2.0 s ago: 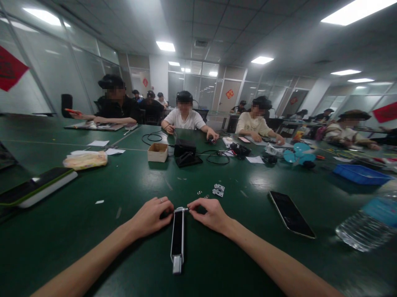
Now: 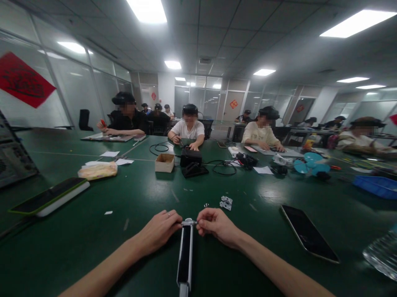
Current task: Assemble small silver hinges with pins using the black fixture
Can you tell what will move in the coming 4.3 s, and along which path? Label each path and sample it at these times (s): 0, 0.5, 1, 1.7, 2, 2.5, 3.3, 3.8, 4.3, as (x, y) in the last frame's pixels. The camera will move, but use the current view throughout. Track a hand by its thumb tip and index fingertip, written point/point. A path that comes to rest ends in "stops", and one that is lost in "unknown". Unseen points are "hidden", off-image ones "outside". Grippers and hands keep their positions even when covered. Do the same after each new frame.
long black and silver hinge fixture: (185, 257) (194, 256) (193, 254) (189, 254) (189, 258) stops

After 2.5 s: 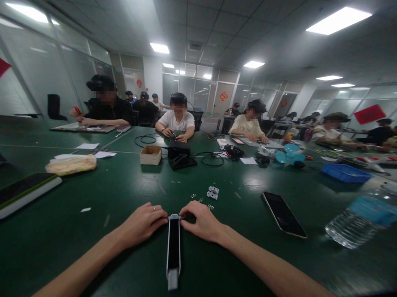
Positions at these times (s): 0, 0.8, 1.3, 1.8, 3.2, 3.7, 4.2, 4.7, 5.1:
right hand: (181, 222)/(180, 218) (181, 221)/(181, 218) (181, 221)/(181, 218) (182, 222)/(182, 218) (182, 219)/(181, 218) (183, 222)/(182, 219) (195, 203)/(193, 194) (194, 202)/(192, 202) (196, 200)/(194, 203)

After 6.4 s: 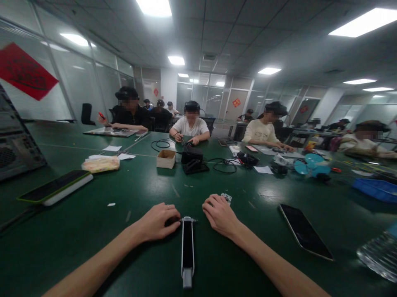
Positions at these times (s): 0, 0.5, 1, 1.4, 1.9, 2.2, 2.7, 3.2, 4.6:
left hand: (179, 223)/(181, 223) (183, 223)/(184, 216) (191, 228)/(190, 224) (189, 225)/(190, 223) (177, 215)/(180, 214) (174, 220)/(177, 218) (174, 224)/(177, 221) (175, 223)/(178, 221) (179, 224)/(182, 221)
right hand: (206, 211)/(203, 210) (200, 212)/(196, 214) (192, 225)/(191, 228) (191, 226)/(191, 228) (200, 214)/(200, 218) (201, 221)/(199, 221) stops

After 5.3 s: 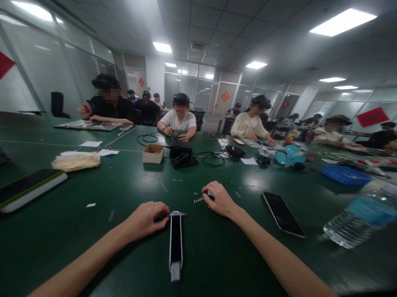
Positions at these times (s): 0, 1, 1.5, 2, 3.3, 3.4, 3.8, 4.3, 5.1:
right hand: (204, 195)/(202, 194) (196, 203)/(195, 201) (195, 202)/(196, 201) (194, 201)/(196, 201) (194, 206)/(195, 206) (195, 207)/(196, 207) (199, 207)/(199, 208) (201, 206)/(202, 206) (202, 208)/(204, 210)

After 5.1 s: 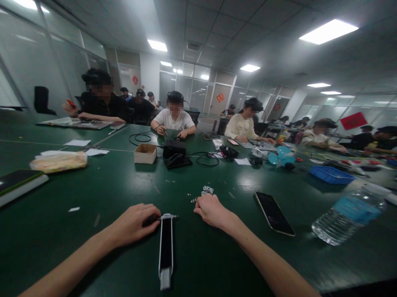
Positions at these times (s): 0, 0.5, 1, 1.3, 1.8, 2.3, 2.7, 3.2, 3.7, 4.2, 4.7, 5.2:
right hand: (195, 210)/(197, 212) (194, 211)/(197, 212) (195, 211)/(196, 217) (195, 213)/(196, 218) (185, 213)/(183, 214) (183, 218)/(180, 218) (180, 220)/(178, 218) (177, 221)/(175, 218) (174, 224)/(174, 216) (175, 222)/(175, 218) stops

